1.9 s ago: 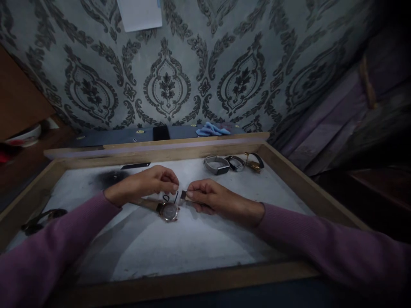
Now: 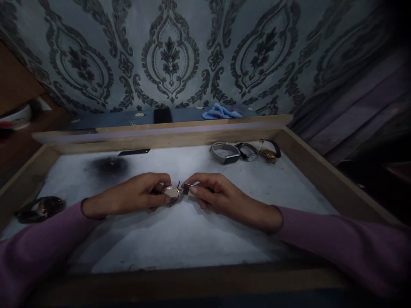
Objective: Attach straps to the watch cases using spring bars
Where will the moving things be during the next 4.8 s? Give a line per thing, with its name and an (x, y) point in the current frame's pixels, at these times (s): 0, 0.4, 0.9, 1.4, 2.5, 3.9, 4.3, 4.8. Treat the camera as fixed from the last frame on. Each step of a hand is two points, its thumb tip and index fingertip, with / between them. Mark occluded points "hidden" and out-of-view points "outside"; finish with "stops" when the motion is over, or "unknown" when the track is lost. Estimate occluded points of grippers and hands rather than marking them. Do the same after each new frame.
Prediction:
round gold watch with beige strap: (171, 194) (172, 195) (172, 195) (173, 195) (173, 195) (173, 189) (127, 189) (127, 189)
left hand: (177, 200)/(169, 202) (171, 200)/(166, 201) (171, 201)/(163, 202) (170, 201)/(164, 202) (169, 200)/(164, 202) (172, 205)/(171, 213) (169, 209)/(171, 216) (170, 210)/(174, 219)

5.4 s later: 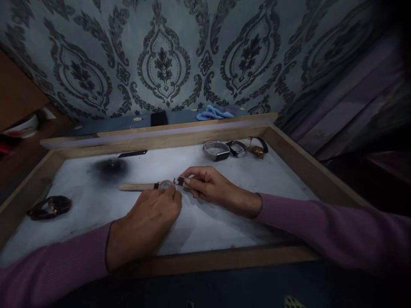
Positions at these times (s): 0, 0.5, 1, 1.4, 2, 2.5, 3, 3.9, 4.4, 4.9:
left hand: (162, 208)/(172, 211) (169, 195)/(170, 205) (176, 191)/(174, 196) (176, 190)/(173, 196) (175, 192)/(173, 195) (177, 190)/(173, 195) (170, 187)/(163, 184) (171, 184)/(166, 191) (167, 193)/(168, 198) (167, 192)/(167, 197)

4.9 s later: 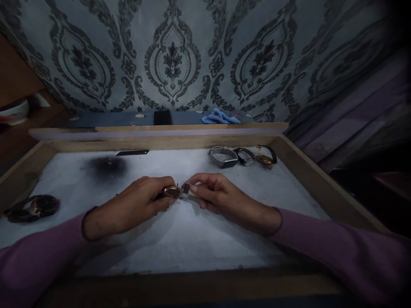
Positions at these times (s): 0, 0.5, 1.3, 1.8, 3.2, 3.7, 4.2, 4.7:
right hand: (186, 186)/(184, 191) (186, 186)/(183, 192) (187, 187)/(183, 193) (185, 187)/(183, 193) (186, 190)/(182, 196) stops

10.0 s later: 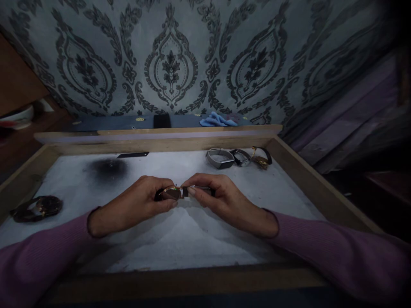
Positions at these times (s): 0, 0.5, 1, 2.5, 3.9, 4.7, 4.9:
beige strap piece with dark end: (187, 192) (188, 194) (186, 196) (186, 202) (185, 203) (191, 204) (191, 204)
thin metal pin tool: hidden hidden hidden (197, 197) (194, 195) (185, 189) (187, 187)
left hand: (175, 202)/(169, 208) (175, 202)/(170, 208) (176, 205)/(175, 211) (183, 207)/(178, 213) (182, 208)/(176, 212) (180, 210)/(176, 212) (179, 211)/(175, 213)
right hand: (190, 189)/(182, 194) (189, 192)/(182, 196) (185, 194)/(182, 201) (184, 201)/(189, 206) (182, 196)/(185, 206) (186, 190)/(183, 189) (185, 192)/(183, 185)

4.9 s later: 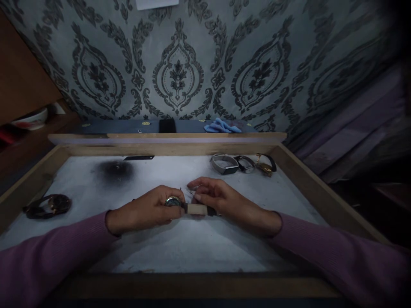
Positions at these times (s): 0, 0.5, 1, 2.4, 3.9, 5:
thin metal pin tool: (192, 192) (191, 193) (191, 197) (192, 201) stops
right hand: (190, 197)/(188, 190) (189, 197)/(197, 203) (190, 198)/(190, 209) (191, 201)/(189, 215) (191, 203)/(191, 212) (188, 204)/(194, 218)

